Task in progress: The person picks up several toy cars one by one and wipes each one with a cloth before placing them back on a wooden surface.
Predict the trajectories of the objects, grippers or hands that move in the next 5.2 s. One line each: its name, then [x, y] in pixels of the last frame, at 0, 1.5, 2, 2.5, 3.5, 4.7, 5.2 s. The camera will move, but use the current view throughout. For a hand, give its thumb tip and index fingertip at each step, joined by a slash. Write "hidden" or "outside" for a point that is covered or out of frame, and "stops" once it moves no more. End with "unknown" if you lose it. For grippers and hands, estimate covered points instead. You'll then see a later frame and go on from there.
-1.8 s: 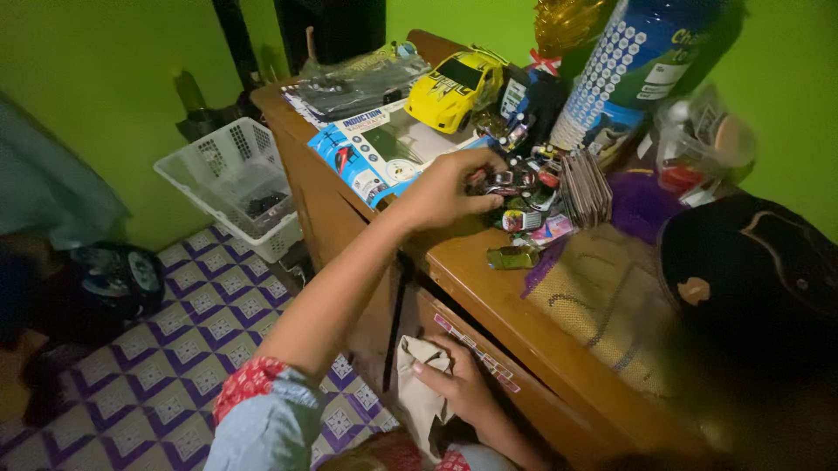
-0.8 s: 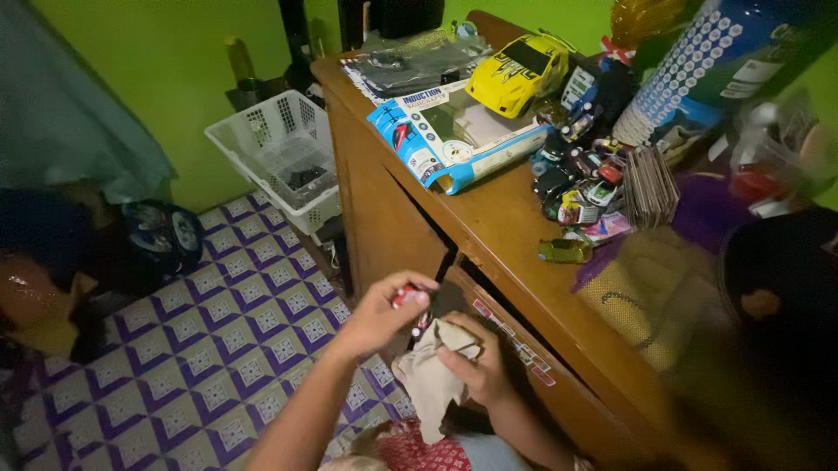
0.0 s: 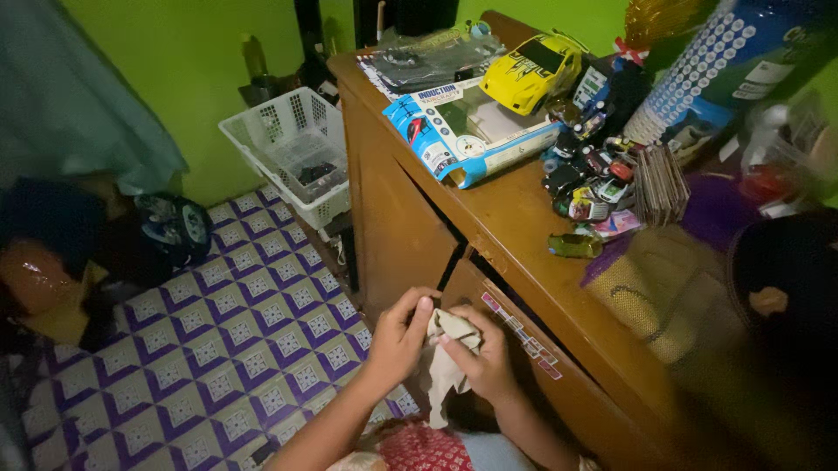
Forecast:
small black and red toy car: [431, 314] [427, 324] [420, 317] [417, 332] [398, 329] [393, 334] [405, 329]
beige cloth: [446, 360] [450, 358] [434, 379] [440, 366] [426, 367] [421, 376] [431, 362]
left hand: [429, 299]/[438, 298] [424, 308]/[439, 309] [414, 302]/[425, 299] [417, 312]/[429, 310] [393, 305]/[413, 308] [387, 306]/[407, 312] [399, 314]/[415, 324]
right hand: [446, 338]/[446, 320] [451, 328]/[449, 312] [429, 362]/[425, 345] [434, 349]/[435, 331] [419, 349]/[417, 331] [413, 354]/[414, 342] [430, 338]/[426, 322]

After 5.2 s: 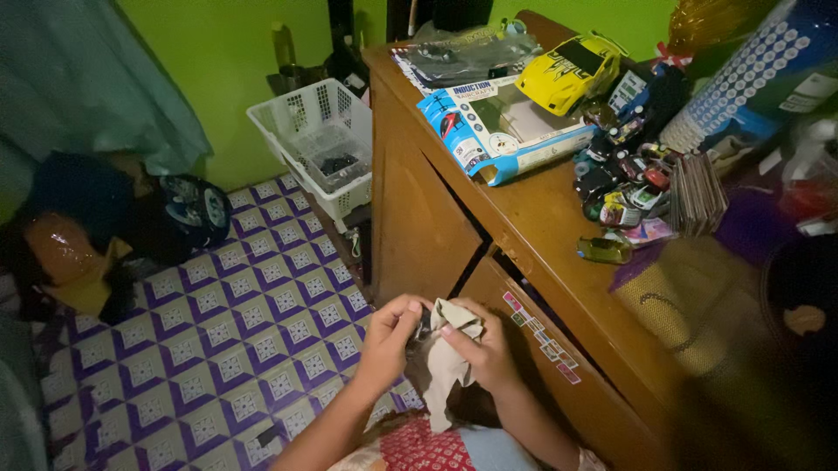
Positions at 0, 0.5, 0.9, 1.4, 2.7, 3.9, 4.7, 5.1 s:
small black and red toy car: [423, 321] [404, 317] [409, 314] [404, 319] [406, 306] [414, 322] [416, 309] [412, 317]
beige cloth: [446, 356] [432, 376] [431, 376] [446, 352] [439, 362] [453, 356] [446, 361] [452, 357]
left hand: [417, 305]/[432, 317] [376, 291]/[417, 298] [395, 291]/[419, 295] [421, 305]/[431, 307] [419, 304]/[417, 287] [429, 337]/[434, 312] [422, 305]/[434, 297] [420, 314]/[432, 306]
right hand: [446, 332]/[443, 316] [423, 355]/[418, 342] [422, 359]/[421, 344] [447, 326]/[442, 311] [438, 336]/[431, 315] [456, 328]/[452, 315] [447, 333]/[444, 317] [455, 322]/[448, 308]

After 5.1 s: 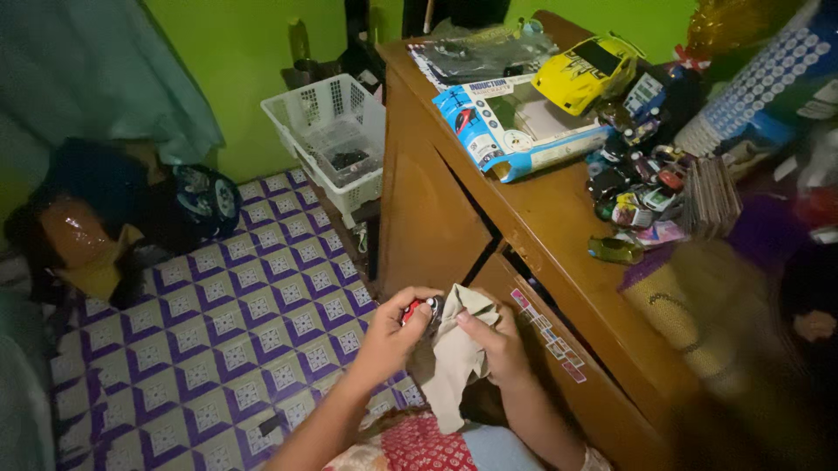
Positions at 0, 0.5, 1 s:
small black and red toy car: [420, 310] [402, 301] [387, 315]
beige cloth: [458, 351] [424, 372] [425, 347]
left hand: [428, 307]/[440, 300] [402, 299]/[412, 287] [394, 311]/[405, 300]
right hand: [463, 316]/[456, 302] [419, 345]/[418, 333] [429, 314]/[425, 301]

